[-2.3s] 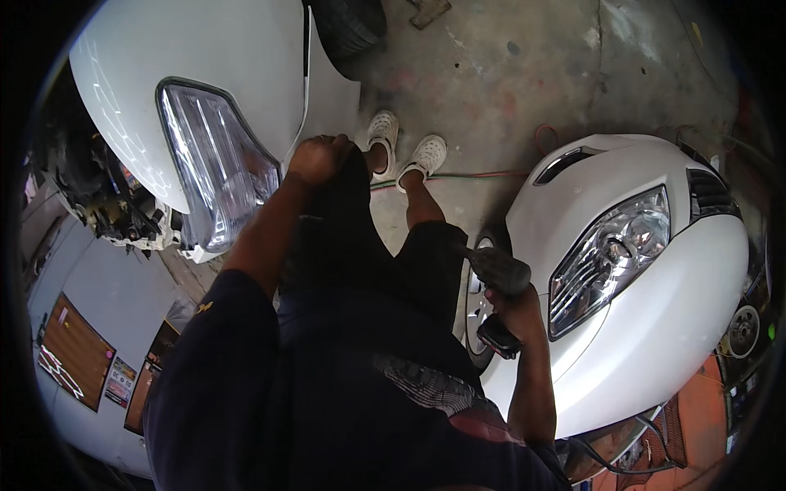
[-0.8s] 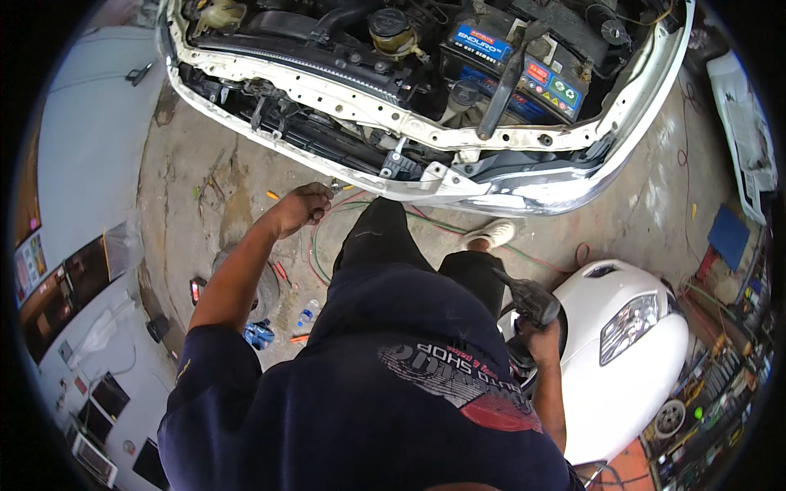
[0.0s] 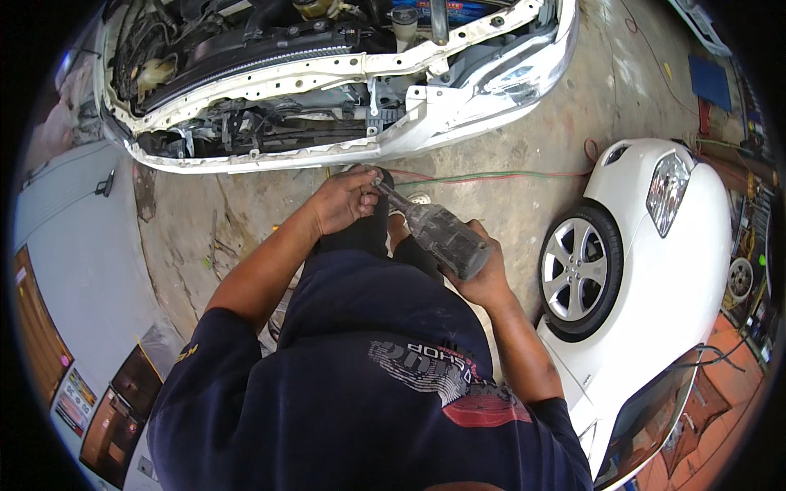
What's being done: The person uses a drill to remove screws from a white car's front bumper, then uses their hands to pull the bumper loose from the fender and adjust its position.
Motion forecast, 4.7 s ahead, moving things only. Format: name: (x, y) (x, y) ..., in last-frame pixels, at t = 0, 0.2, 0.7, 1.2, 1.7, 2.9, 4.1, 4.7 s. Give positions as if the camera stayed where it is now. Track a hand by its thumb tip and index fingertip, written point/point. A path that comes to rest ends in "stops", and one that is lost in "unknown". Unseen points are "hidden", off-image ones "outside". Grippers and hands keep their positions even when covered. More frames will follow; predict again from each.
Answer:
dark cordless drill (impact driver): (447, 241) (426, 230) (358, 180) (373, 169) (385, 152) (400, 148) (393, 152) (393, 155)
left hand: (375, 173)/(379, 177) (372, 167)/(374, 170) (374, 142)/(375, 147) (373, 144)/(379, 143) (371, 132)/(378, 136) (382, 146)/(386, 140) (375, 151)/(381, 148) (376, 155)/(385, 156)
right hand: (436, 265)/(443, 238) (415, 251)/(429, 230) (362, 202)/(376, 180) (373, 185)/(385, 175) (380, 167)/(392, 155) (389, 163)/(400, 147) (384, 165)/(395, 150) (383, 166)/(395, 153)

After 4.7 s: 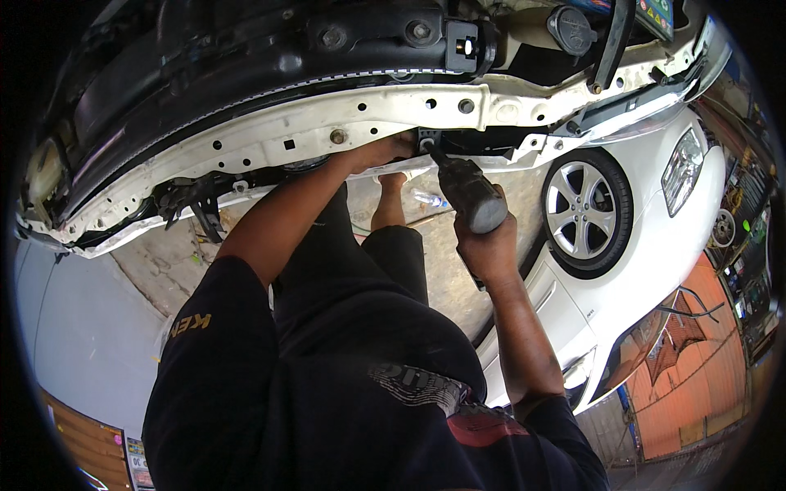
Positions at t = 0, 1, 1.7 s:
left hand: (414, 154)/(423, 150) (421, 156)/(424, 148) (411, 137)/(410, 119)

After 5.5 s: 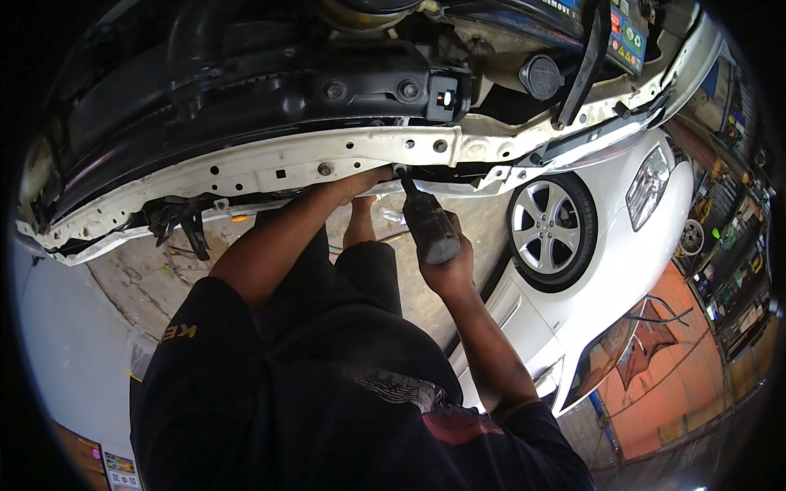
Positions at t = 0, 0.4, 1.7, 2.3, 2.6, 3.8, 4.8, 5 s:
dark cordless drill (impact driver): (430, 227) (430, 225) (421, 224) (419, 218) (419, 217) (409, 210) stops

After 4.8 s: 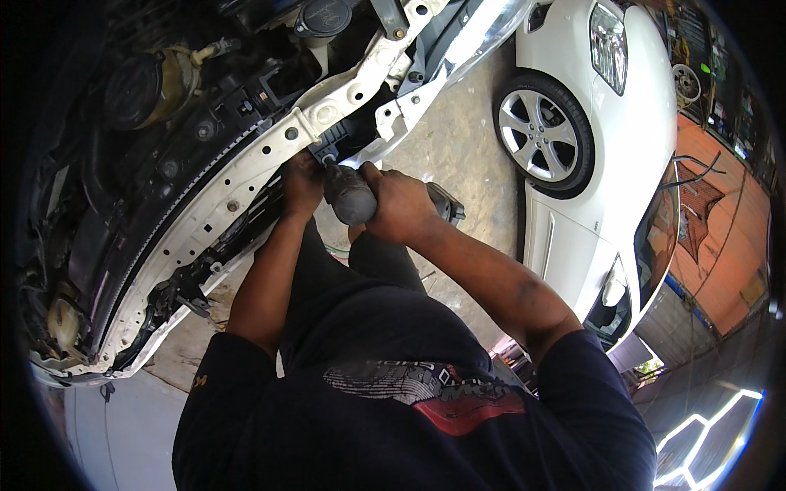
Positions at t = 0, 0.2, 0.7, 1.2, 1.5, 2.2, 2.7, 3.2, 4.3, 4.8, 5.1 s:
dark cordless drill (impact driver): (350, 195) (349, 194) (330, 205) (456, 217) (475, 163) (485, 110) (489, 128) (481, 131) (525, 173) (157, 407) (101, 414)
left hand: (329, 163)/(325, 150) (326, 162)/(316, 146) (309, 194)/(307, 153) (399, 101)/(386, 84) (392, 103)/(385, 83) (407, 111)/(393, 82) (409, 110)/(401, 94) (409, 108)/(400, 95) (304, 240)/(286, 228) (178, 328)/(174, 339) (119, 333)/(123, 352)
right hand: (375, 214)/(369, 178) (375, 215)/(370, 182) (366, 222)/(357, 192) (457, 245)/(457, 223) (476, 202)/(480, 170) (499, 142)/(499, 122) (495, 154)/(495, 130) (496, 154)/(491, 115) (515, 207)/(509, 173) (182, 417)/(156, 395) (112, 412)/(101, 401)

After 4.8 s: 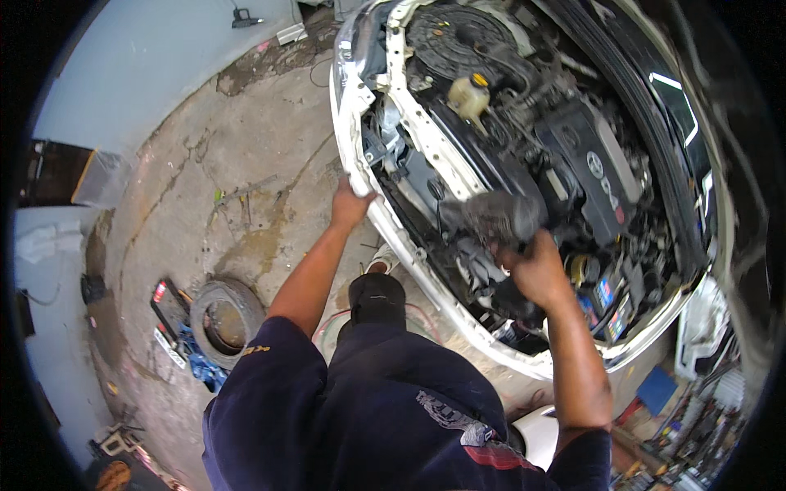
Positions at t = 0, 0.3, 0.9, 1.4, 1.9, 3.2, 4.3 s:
dark cordless drill (impact driver): (500, 221) (407, 64) (365, 57) (369, 56) (370, 55) (381, 51) (379, 48)
left hand: (378, 193)/(352, 175) (382, 115)/(346, 97) (393, 116)/(349, 95) (394, 117)/(349, 94) (390, 106)/(347, 97) (365, 101)/(376, 95) (362, 102)/(375, 91)
right hand: (498, 245)/(506, 228) (412, 88)/(418, 80) (377, 70)/(383, 66) (379, 67)/(383, 63) (384, 65)/(385, 64) (390, 63)/(390, 59) (391, 61)/(389, 57)

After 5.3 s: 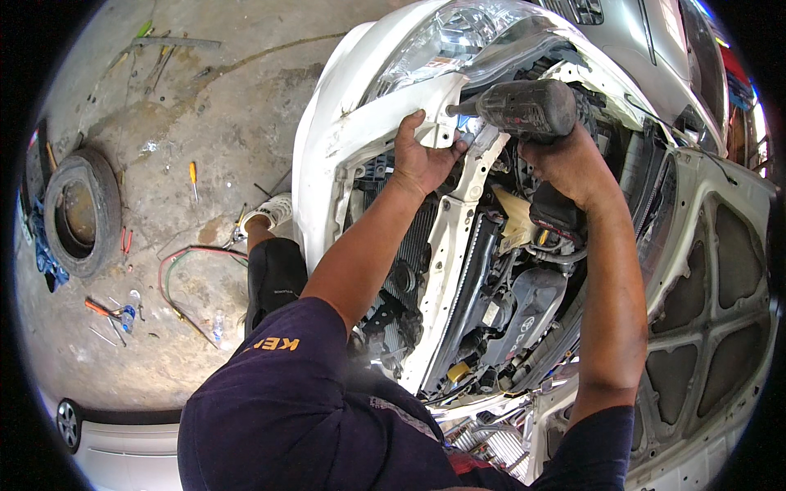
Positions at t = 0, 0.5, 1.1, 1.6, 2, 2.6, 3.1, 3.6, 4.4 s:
dark cordless drill (impact driver): (528, 109) (528, 107) (522, 109) (554, 217) (335, 315) (173, 185) (109, 103) (108, 119) hidden
left hand: (416, 110)/(445, 108) (417, 110)/(441, 104) (416, 106)/(439, 104) (191, 256)/(188, 248) (170, 294)/(165, 259) (144, 195)/(146, 176) (106, 114)/(99, 109) (89, 137)/(88, 134) (161, 100)/(178, 76)
right hand: (522, 147)/(522, 125) (525, 147)/(523, 123) (520, 145)/(522, 125) (533, 266)/(547, 231) (329, 352)/(336, 331) (194, 351)/(220, 333) (153, 364)/(160, 337) (157, 373)/(169, 345) (226, 443)/(230, 419)

